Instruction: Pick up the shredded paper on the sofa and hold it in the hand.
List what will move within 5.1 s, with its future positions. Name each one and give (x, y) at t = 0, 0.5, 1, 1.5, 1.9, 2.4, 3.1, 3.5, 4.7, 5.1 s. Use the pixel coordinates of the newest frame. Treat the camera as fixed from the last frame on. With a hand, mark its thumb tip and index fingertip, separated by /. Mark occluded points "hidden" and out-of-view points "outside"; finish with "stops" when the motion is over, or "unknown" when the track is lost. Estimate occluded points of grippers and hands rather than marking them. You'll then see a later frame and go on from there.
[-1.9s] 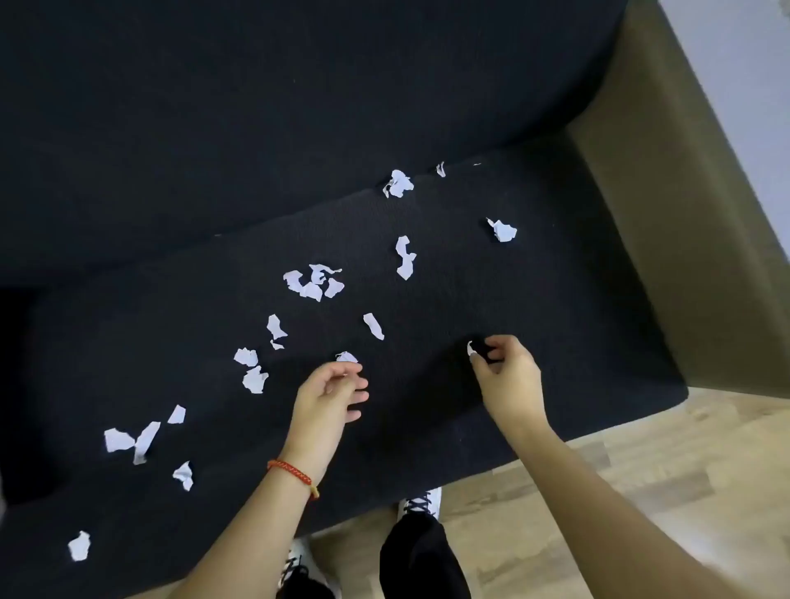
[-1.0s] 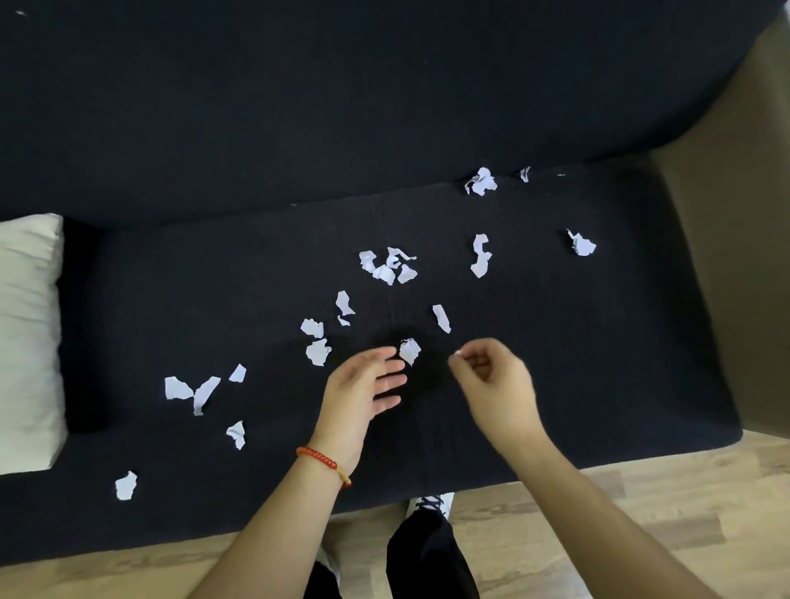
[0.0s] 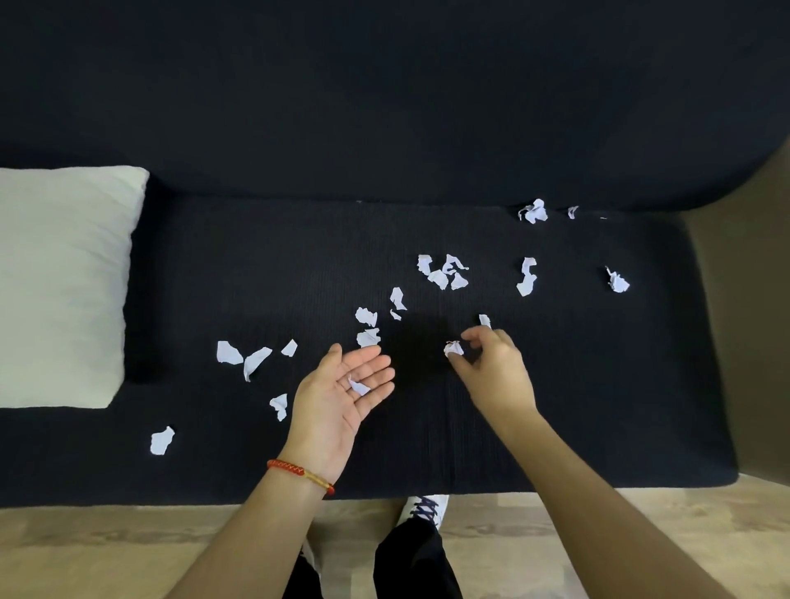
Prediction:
bunch of white paper scraps: (359, 388) (364, 389) (367, 395) (362, 400) (371, 398) (399, 385) (417, 387) (407, 388) (430, 371) (433, 355)
crumpled white paper scrap: (453, 350) (454, 351) (454, 354) (416, 375) (379, 401) hidden hidden hidden hidden hidden
narrow white paper scrap: (485, 321) (485, 321) (485, 321) (485, 321) (485, 321) (485, 321) (485, 323) (468, 330) hidden hidden
left hand: (338, 348)/(378, 355) (346, 348)/(384, 359) (349, 354)/(386, 366) (347, 367)/(379, 369) (366, 360)/(396, 369) (390, 341)/(422, 348) (410, 344)/(440, 352) (396, 349)/(424, 351) (429, 325)/(451, 335) (425, 313)/(458, 317)
right hand: (455, 348)/(463, 339) (455, 350)/(454, 349) (459, 357)/(457, 352) (417, 386)/(420, 368) (376, 414)/(378, 392) (496, 310)/(494, 311) (489, 327)/(491, 320) (468, 329)/(473, 330) (527, 289)/(529, 285) (527, 270)/(541, 266)

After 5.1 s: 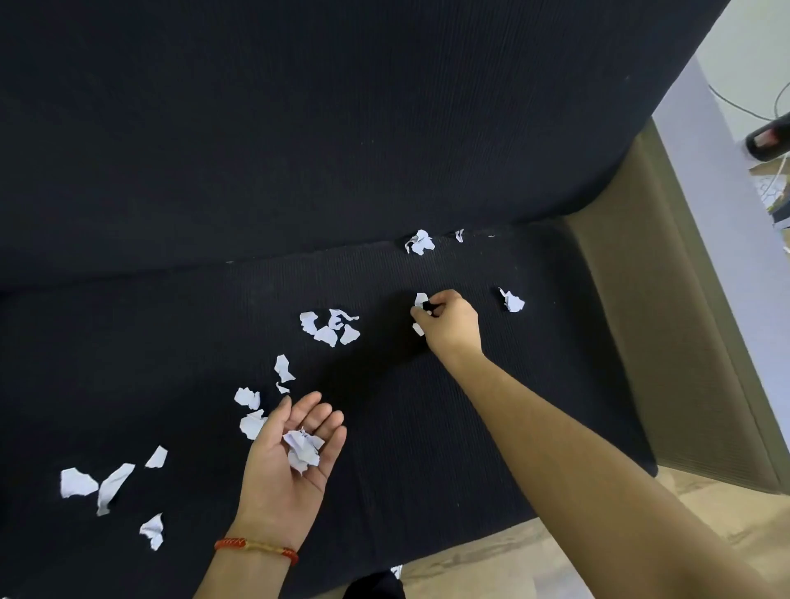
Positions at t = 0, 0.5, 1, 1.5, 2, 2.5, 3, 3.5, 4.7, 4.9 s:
bunch of white paper scraps: (302, 450) (297, 450) (298, 448) (269, 481) (273, 479) (311, 452) (362, 432) (360, 418) (251, 498) (273, 479)
curved white paper scrap: (420, 324) (413, 326) (353, 384) (267, 463) hidden hidden hidden hidden hidden hidden
crumpled white paper scrap: (512, 301) (512, 301) (512, 301) (512, 301) (512, 301) (512, 301) (510, 298) (487, 311) hidden hidden
left hand: (292, 397)/(325, 398) (288, 399)/(318, 395) (282, 406)/(314, 399) (258, 431)/(291, 428) (263, 429)/(289, 434) (301, 400)/(323, 406) (353, 384)/(368, 396) (352, 382)/(377, 378) (234, 451)/(261, 455) (258, 430)/(286, 435)
right hand: (417, 309)/(433, 300) (417, 320)/(418, 318) (352, 371)/(355, 370) (268, 467)/(260, 464) (274, 462)/(276, 461) (506, 306)/(510, 294) (508, 304)/(509, 292) (484, 319)/(486, 309) (284, 470)/(275, 466) (362, 378)/(358, 372)

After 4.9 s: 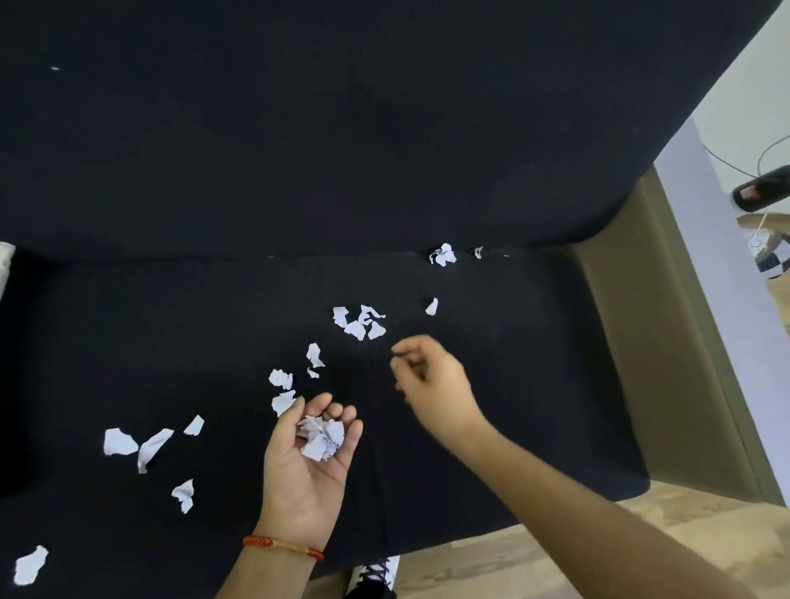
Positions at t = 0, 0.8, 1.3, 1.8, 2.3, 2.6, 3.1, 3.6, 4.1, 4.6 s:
bunch of white paper scraps: (321, 437) (361, 398) (324, 405) (242, 443) (137, 469) (106, 491) (198, 449) (326, 364) (371, 341) (352, 339)
small white paper scrap: (432, 306) (436, 301) (433, 314) (274, 409) (104, 511) hidden hidden hidden hidden hidden
left hand: (309, 395)/(334, 400) (339, 365)/(373, 363) (297, 362)/(337, 367) (229, 404)/(270, 405) (110, 438)/(176, 423) (84, 447)/(139, 434) (189, 400)/(229, 387) (303, 331)/(343, 304) (350, 300)/(376, 286) (326, 301)/(368, 292)
right hand: (396, 362)/(393, 356) (435, 303)/(440, 295) (433, 313)/(438, 306) (272, 422)/(267, 408) (111, 519)/(104, 516) (46, 538)/(51, 518) (369, 360)/(356, 365) (495, 281)/(487, 275) (484, 257)/(482, 260) (477, 251)/(469, 257)

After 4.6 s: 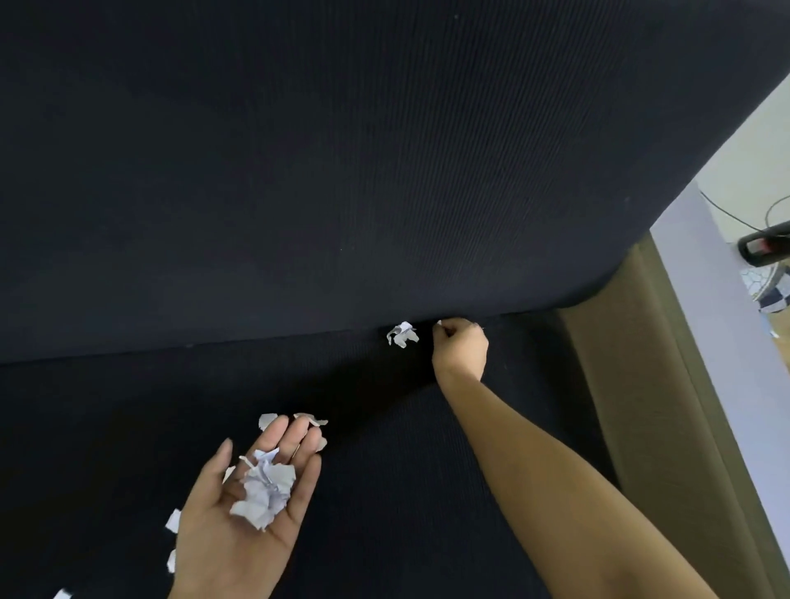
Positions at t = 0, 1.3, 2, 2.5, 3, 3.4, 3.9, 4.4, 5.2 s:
bunch of white paper scraps: (263, 489) (213, 511) (214, 518) (193, 535) outside outside outside outside outside
crumpled white paper wad: (402, 335) (390, 330) (355, 363) (200, 504) hidden hidden hidden hidden hidden
cluster of white paper scraps: (295, 426) (295, 426) (295, 426) (295, 426) (295, 426) (295, 426) (295, 426) (281, 433) (259, 413)
left hand: (229, 436)/(292, 411) (161, 473)/(229, 434) (182, 479)/(234, 451) (155, 493)/(218, 460) outside outside outside outside outside
right hand: (443, 327)/(433, 335) (399, 330)/(398, 332) (372, 360)/(362, 368) (231, 518)/(210, 515) outside (223, 546)/(208, 535) (279, 452)/(307, 401) (293, 441)/(289, 439) (273, 418)/(256, 418)

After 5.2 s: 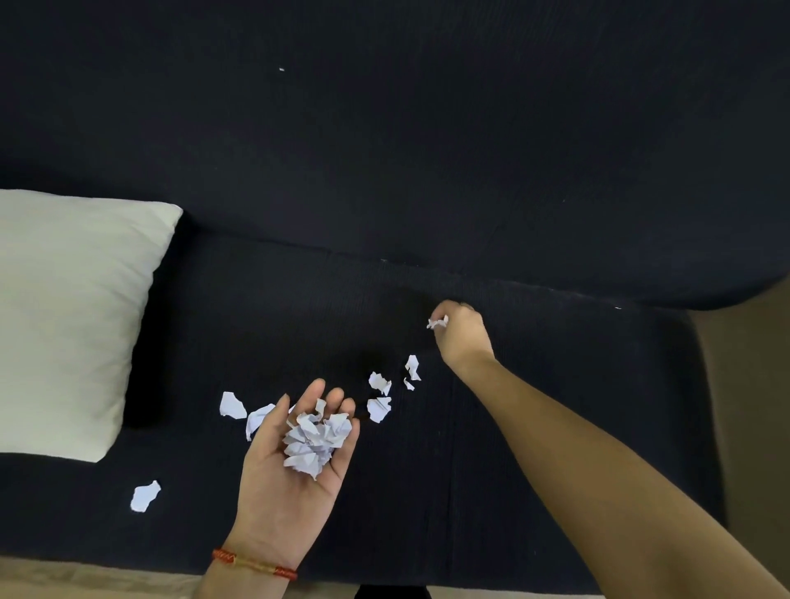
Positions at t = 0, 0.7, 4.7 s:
bunch of white paper scraps: (316, 441) (311, 460) (334, 481)
cluster of white paper scraps: (438, 322) (404, 378) hidden
jagged white paper scrap: (412, 367) (406, 382) hidden
left hand: (295, 401)/(328, 384) (287, 414)/(325, 405) (303, 436)/(340, 412)
right hand: (450, 328)/(436, 324) (415, 387)/(407, 373) (442, 394)/(434, 377)

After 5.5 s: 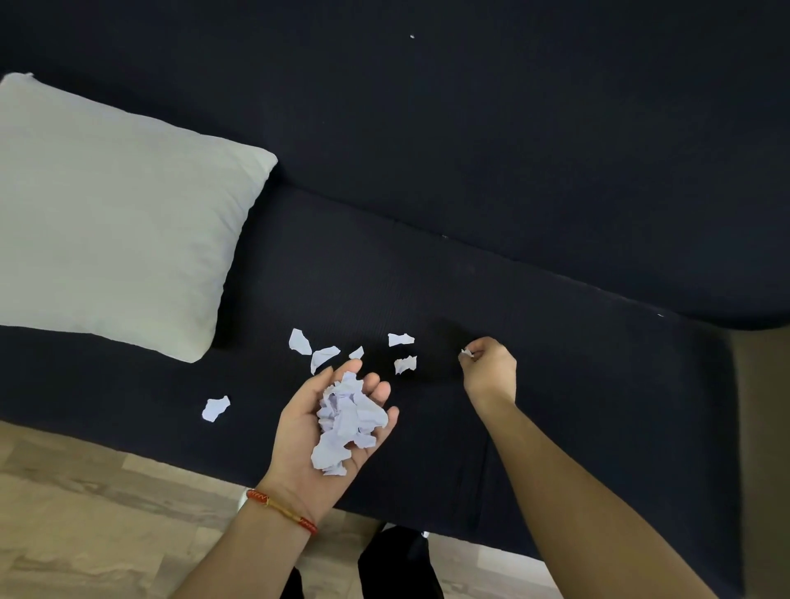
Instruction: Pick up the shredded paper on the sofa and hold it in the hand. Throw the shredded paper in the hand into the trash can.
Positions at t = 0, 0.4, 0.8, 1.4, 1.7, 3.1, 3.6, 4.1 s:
bunch of white paper scraps: (347, 422) (332, 428) (319, 428) (271, 382) (212, 363) hidden hidden hidden
angular white paper scrap: (406, 364) (400, 369) (393, 378) hidden hidden hidden hidden hidden
left hand: (329, 369)/(360, 363) (314, 377)/(344, 372) (299, 380)/(330, 371) (240, 327)/(267, 314) (168, 278)/(219, 265) unknown
right hand: (468, 354)/(469, 351) (406, 375)/(407, 374) (408, 377)/(400, 374) (268, 429)/(250, 428) (155, 431)/(134, 424) unknown

